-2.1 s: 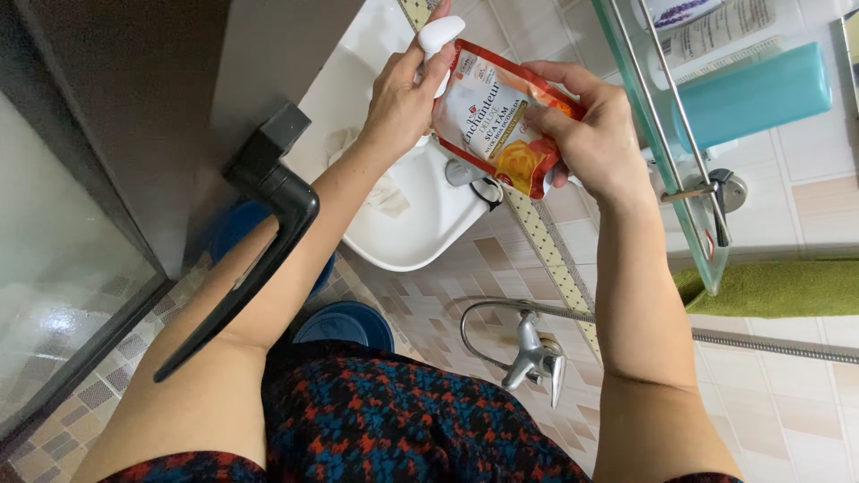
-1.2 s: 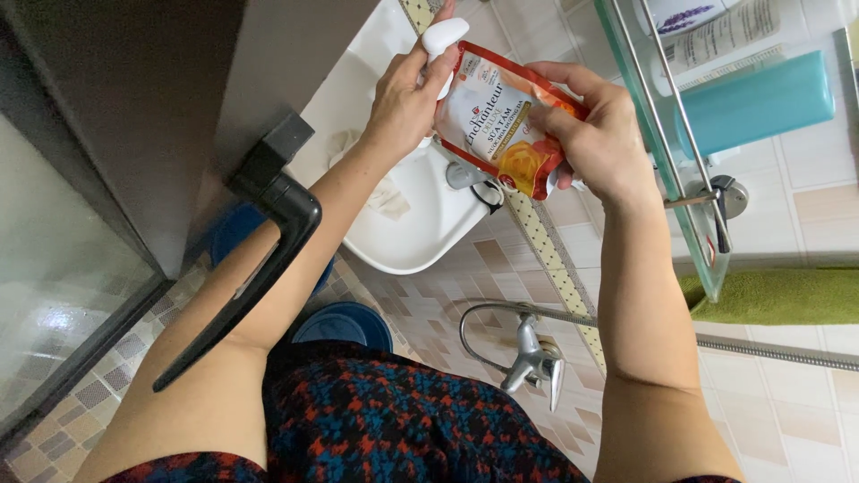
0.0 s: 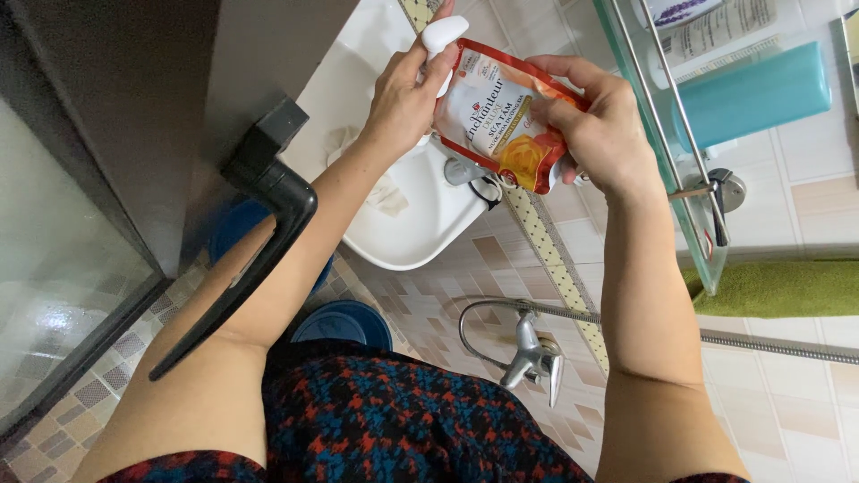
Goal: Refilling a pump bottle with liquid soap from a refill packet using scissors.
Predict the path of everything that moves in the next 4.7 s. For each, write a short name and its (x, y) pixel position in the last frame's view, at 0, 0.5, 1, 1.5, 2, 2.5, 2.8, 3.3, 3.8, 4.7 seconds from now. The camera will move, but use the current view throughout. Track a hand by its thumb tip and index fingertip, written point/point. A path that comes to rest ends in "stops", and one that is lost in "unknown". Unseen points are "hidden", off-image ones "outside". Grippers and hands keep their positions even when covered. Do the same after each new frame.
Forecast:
orange and white soap refill pouch: (505, 115) (507, 114) (511, 111) (510, 107) (496, 106) (489, 104) stops
left hand: (452, 52)/(452, 11) (452, 51)/(451, 9) (453, 52)/(449, 8) (454, 51)/(453, 7) (454, 50)/(454, 9) (460, 56)/(453, 48) (457, 50)/(453, 45) (456, 50)/(453, 42) (453, 58)/(449, 51) (461, 43)/(443, 49)
right hand: (540, 110)/(531, 68) (548, 109)/(535, 65) (549, 101)/(541, 62) (553, 100)/(542, 59) (534, 98)/(523, 59) (519, 89)/(508, 53) (524, 88)/(513, 55) stops

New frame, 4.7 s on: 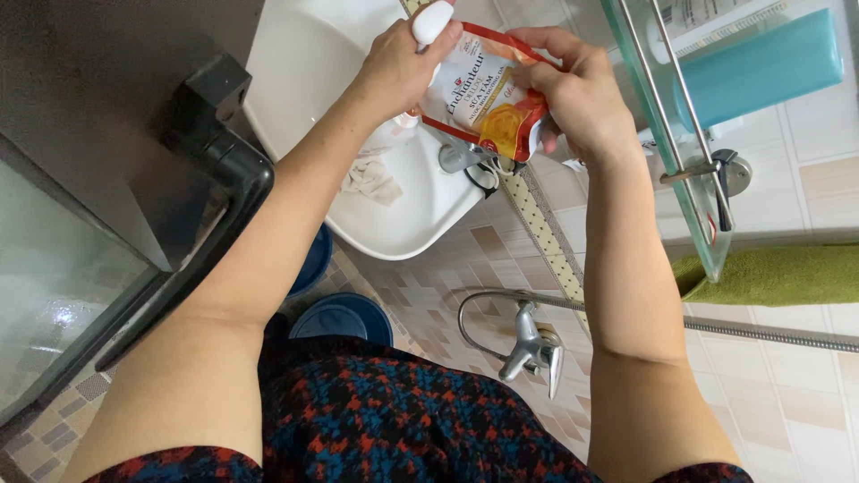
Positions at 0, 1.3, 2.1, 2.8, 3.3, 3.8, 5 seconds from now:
orange and white soap refill pouch: (483, 90) (487, 89) (489, 86) (489, 86) (490, 86) (488, 87) (473, 111)
white pump head with tube: (431, 24) (420, 17) (418, 17) (421, 22) (420, 20) (419, 21) (417, 14)
left hand: (454, 31)/(438, 38) (449, 18)/(439, 38) (446, 15)/(435, 37) (448, 24)/(440, 33) (447, 22)/(440, 24) (444, 23)/(437, 30) (445, 16)/(436, 28)
right hand: (526, 76)/(511, 37) (531, 74)/(519, 39) (535, 70)/(520, 34) (536, 70)/(522, 31) (538, 70)/(523, 31) (535, 70)/(519, 31) (521, 118)/(517, 78)

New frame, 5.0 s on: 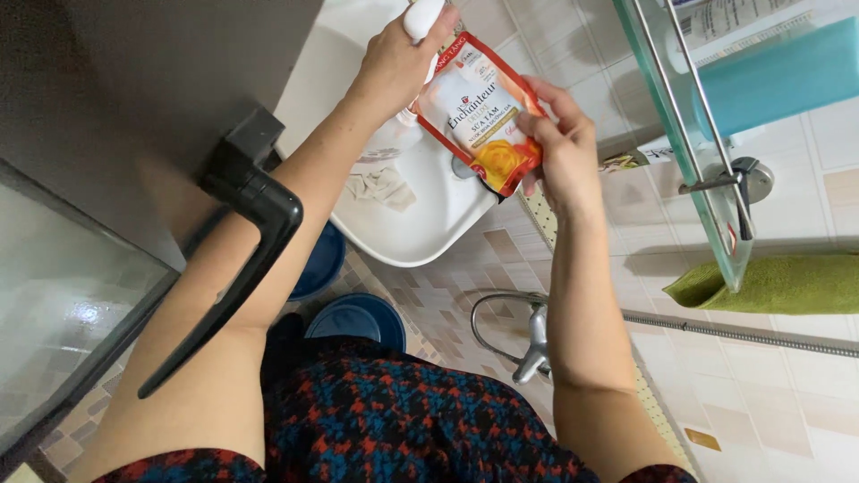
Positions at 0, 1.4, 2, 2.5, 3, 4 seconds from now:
orange and white soap refill pouch: (479, 114) (445, 155) (465, 177) (480, 174) (432, 166) (437, 191)
white pump head with tube: (423, 19) (426, 19) (433, 33) (426, 15) (429, 24) (450, 28)
left hand: (450, 20)/(443, 33) (456, 13)/(441, 45) (465, 11)/(459, 12) outside/(424, 5) outside (475, 35)/(452, 21)
right hand: (527, 121)/(523, 80) (461, 196)/(462, 170) (473, 205)/(491, 171) (481, 191)/(491, 171) (455, 193)/(464, 186) (437, 97)/(490, 31)

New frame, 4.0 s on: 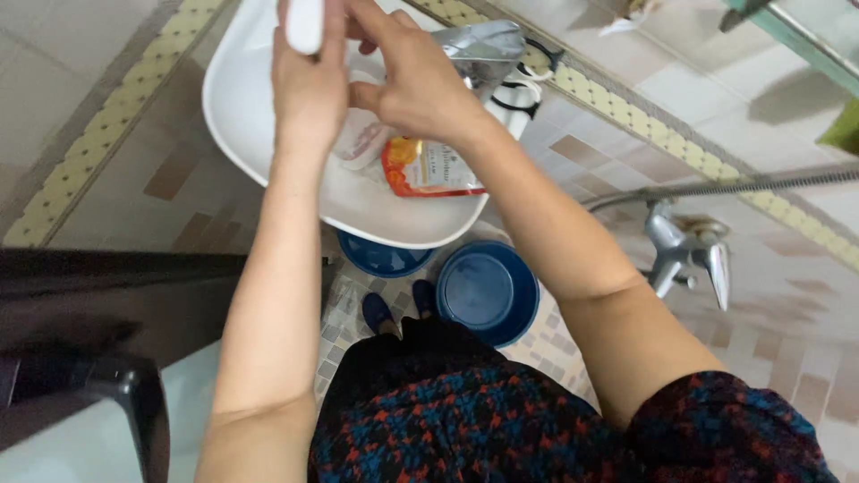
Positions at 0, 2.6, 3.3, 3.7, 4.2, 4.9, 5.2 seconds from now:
white pump head with tube: (307, 26) outside (329, 65) (308, 53) (328, 47) (323, 61) (326, 63)
pink mesh bath sponge: hidden outside (115, 398) (158, 258) (351, 147) (364, 166) (370, 166)
left hand: (334, 15)/(318, 10) outside unknown
right hand: (344, 102)/(340, 1) (309, 35)/(326, 0) (339, 105)/(323, 63) (320, 103)/(307, 64) (325, 94)/(328, 59) (316, 105)/(326, 78) (316, 107)/(331, 81)

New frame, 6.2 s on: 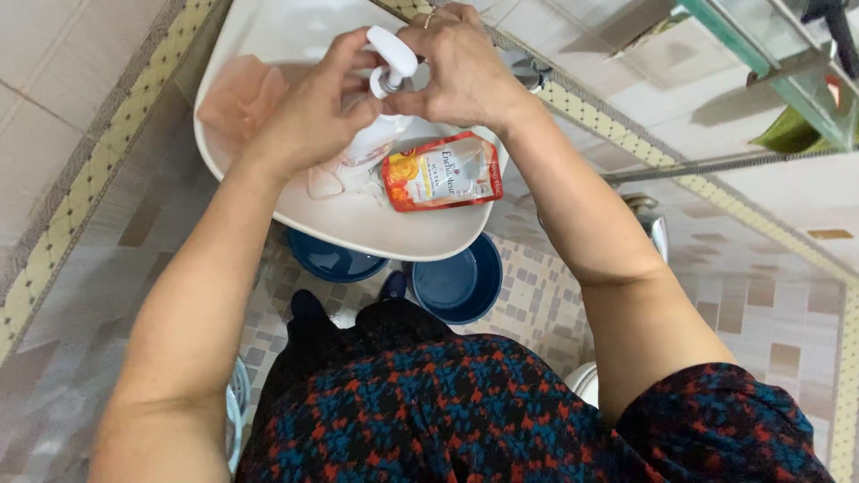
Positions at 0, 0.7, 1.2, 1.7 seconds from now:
white pump head with tube: (391, 62) (362, 30) (360, 53) (363, 68)
left hand: (373, 112)/(371, 30) (384, 85)/(368, 36) (397, 96)/(376, 36) (391, 103)/(376, 47)
right hand: (394, 102)/(395, 68) (377, 51)/(398, 17) (486, 191)/(516, 183) (482, 185)/(492, 187)

